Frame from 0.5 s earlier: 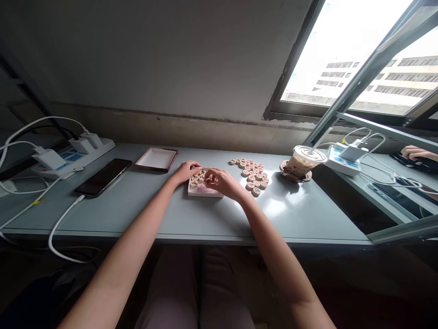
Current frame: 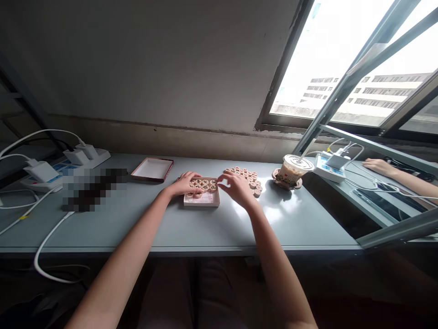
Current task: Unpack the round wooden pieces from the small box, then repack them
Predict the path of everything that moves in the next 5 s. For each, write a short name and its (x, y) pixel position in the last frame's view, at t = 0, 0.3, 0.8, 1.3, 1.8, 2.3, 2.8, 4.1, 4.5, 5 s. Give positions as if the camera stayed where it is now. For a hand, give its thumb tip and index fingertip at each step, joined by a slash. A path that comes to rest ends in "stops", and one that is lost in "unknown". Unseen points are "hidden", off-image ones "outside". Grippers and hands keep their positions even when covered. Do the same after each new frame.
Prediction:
round wooden chess piece: (207, 191) (246, 196) (207, 191) hidden hidden hidden (205, 192) stops
round wooden chess piece: (250, 200) (250, 200) (250, 200) (252, 201) (214, 192) stops
round wooden chess piece: hidden hidden hidden hidden hidden hidden (227, 173) (189, 199) stops
round wooden chess piece: hidden hidden hidden hidden hidden hidden hidden hidden (243, 179) (204, 192)
left hand: (204, 192)/(202, 179) (202, 192)/(202, 179) (203, 187)/(201, 178) (209, 189)/(206, 179) (209, 190)/(206, 178) (203, 181)/(204, 178) (195, 177)/(194, 179) stops
right hand: (219, 185)/(218, 184) (246, 196)/(246, 195) (206, 194)/(204, 191) (253, 203)/(250, 200) (212, 194)/(213, 191) (216, 187)/(217, 191) (226, 173)/(227, 174) (230, 177)/(231, 174) (243, 184)/(240, 183) (203, 199)/(202, 195)

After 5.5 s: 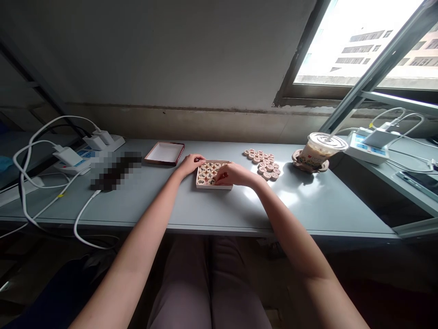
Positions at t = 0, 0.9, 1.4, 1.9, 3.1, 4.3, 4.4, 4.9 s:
round wooden chess piece: hidden (244, 160) (218, 179) stops
right hand: (218, 183)/(218, 185) (239, 162)/(240, 162) (224, 184)/(216, 180) (226, 169)/(223, 168) (228, 184)/(224, 182) (223, 181)/(222, 180) (224, 181)/(222, 181) (239, 158)/(241, 147)

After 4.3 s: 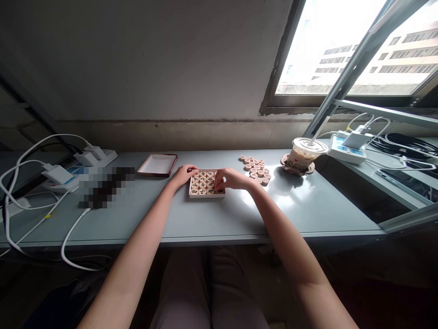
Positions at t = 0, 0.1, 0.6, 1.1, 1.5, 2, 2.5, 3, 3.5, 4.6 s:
round wooden chess piece: hidden hidden hidden (238, 164) (234, 165) (230, 164) (220, 160) (198, 171) stops
round wooden chess piece: hidden hidden hidden hidden hidden hidden hidden (241, 162) (202, 169) hidden
round wooden chess piece: hidden hidden hidden hidden hidden hidden hidden hidden (248, 158) (208, 169)
left hand: (199, 170)/(199, 172) (199, 171)/(199, 172) (199, 171)/(199, 172) (213, 176)/(209, 180) (217, 189)/(219, 187) (197, 167)/(200, 166) (198, 168)/(198, 172) (199, 170)/(198, 172) (199, 167)/(199, 172) (202, 170)/(202, 173)
right hand: (216, 190)/(215, 189) (216, 190)/(215, 189) (230, 166)/(231, 156) (238, 164)/(237, 164) (233, 165)/(234, 166) (226, 164)/(228, 165) (217, 161)/(213, 158) (242, 167)/(236, 168) (204, 171)/(202, 167) (208, 173)/(205, 173)

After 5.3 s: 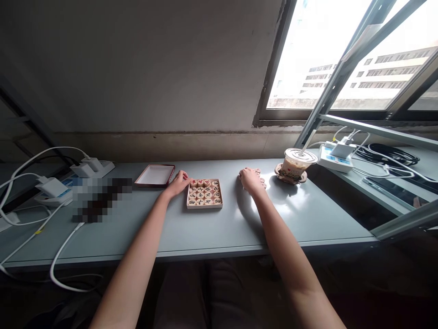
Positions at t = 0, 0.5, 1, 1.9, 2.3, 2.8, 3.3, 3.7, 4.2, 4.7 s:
round wooden chess piece: (242, 176) (227, 179) (219, 179) stops
round wooden chess piece: hidden hidden hidden (227, 179) (226, 174) (197, 185) stops
round wooden chess piece: hidden hidden hidden hidden hidden hidden (216, 178) (204, 184) stops
round wooden chess piece: hidden hidden hidden hidden hidden hidden (241, 174) (241, 174) (241, 174) (213, 183)
left hand: (192, 179)/(188, 179) (190, 189)/(182, 191) (193, 187)/(185, 188) (193, 187)/(186, 189) (193, 186)/(186, 190) (201, 184)/(187, 191) (201, 186)/(188, 192) (200, 185)/(187, 192) (199, 188)/(186, 195) (195, 191)/(185, 194)
right hand: (244, 177)/(240, 180) (226, 178)/(227, 179) (217, 180)/(219, 178) (229, 181)/(226, 182) (225, 172)/(223, 172) (226, 179)/(226, 174) (215, 180)/(213, 178) (203, 186)/(201, 185) (241, 174)/(238, 174) (212, 187)/(210, 185)

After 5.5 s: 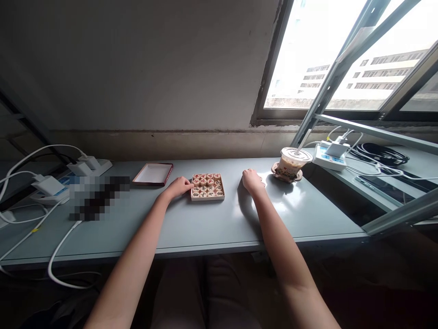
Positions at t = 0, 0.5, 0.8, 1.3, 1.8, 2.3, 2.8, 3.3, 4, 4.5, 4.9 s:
round wooden chess piece: (245, 176) (226, 175) (219, 177) stops
round wooden chess piece: hidden hidden hidden hidden hidden (239, 174) (228, 171) (209, 179) (196, 187) (196, 187) hidden
right hand: (248, 178)/(244, 180) (224, 177)/(225, 177) (216, 181)/(217, 178) (215, 181)/(219, 179) (217, 180)/(219, 179) (234, 174)/(234, 172) (223, 173)/(224, 172) (210, 176)/(208, 174) (216, 175)/(215, 176) (218, 174)/(219, 178) (212, 178)/(209, 176)

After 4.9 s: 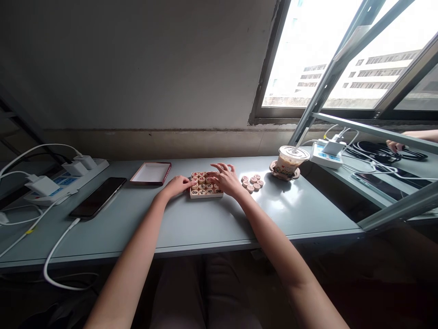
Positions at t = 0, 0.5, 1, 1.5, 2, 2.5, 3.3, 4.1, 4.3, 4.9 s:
round wooden chess piece: (245, 179) (245, 179) (245, 179) (242, 179) (239, 178) (215, 177) (202, 185) stops
round wooden chess piece: hidden hidden hidden hidden hidden hidden (243, 185) (211, 183) stops
left hand: (198, 183)/(187, 191) (198, 182)/(185, 190) (198, 183)/(186, 190) (197, 183)/(186, 190) (197, 182)/(186, 190) (196, 183)/(186, 190) (194, 190)/(187, 197) stops
right hand: (210, 177)/(208, 175) (210, 176)/(207, 175) (212, 174)/(212, 176) (219, 169)/(218, 171) (237, 179)/(238, 176) (213, 180)/(213, 177) (241, 188)/(239, 180) (212, 187)/(210, 181) (211, 186)/(210, 181) (253, 178)/(256, 180)

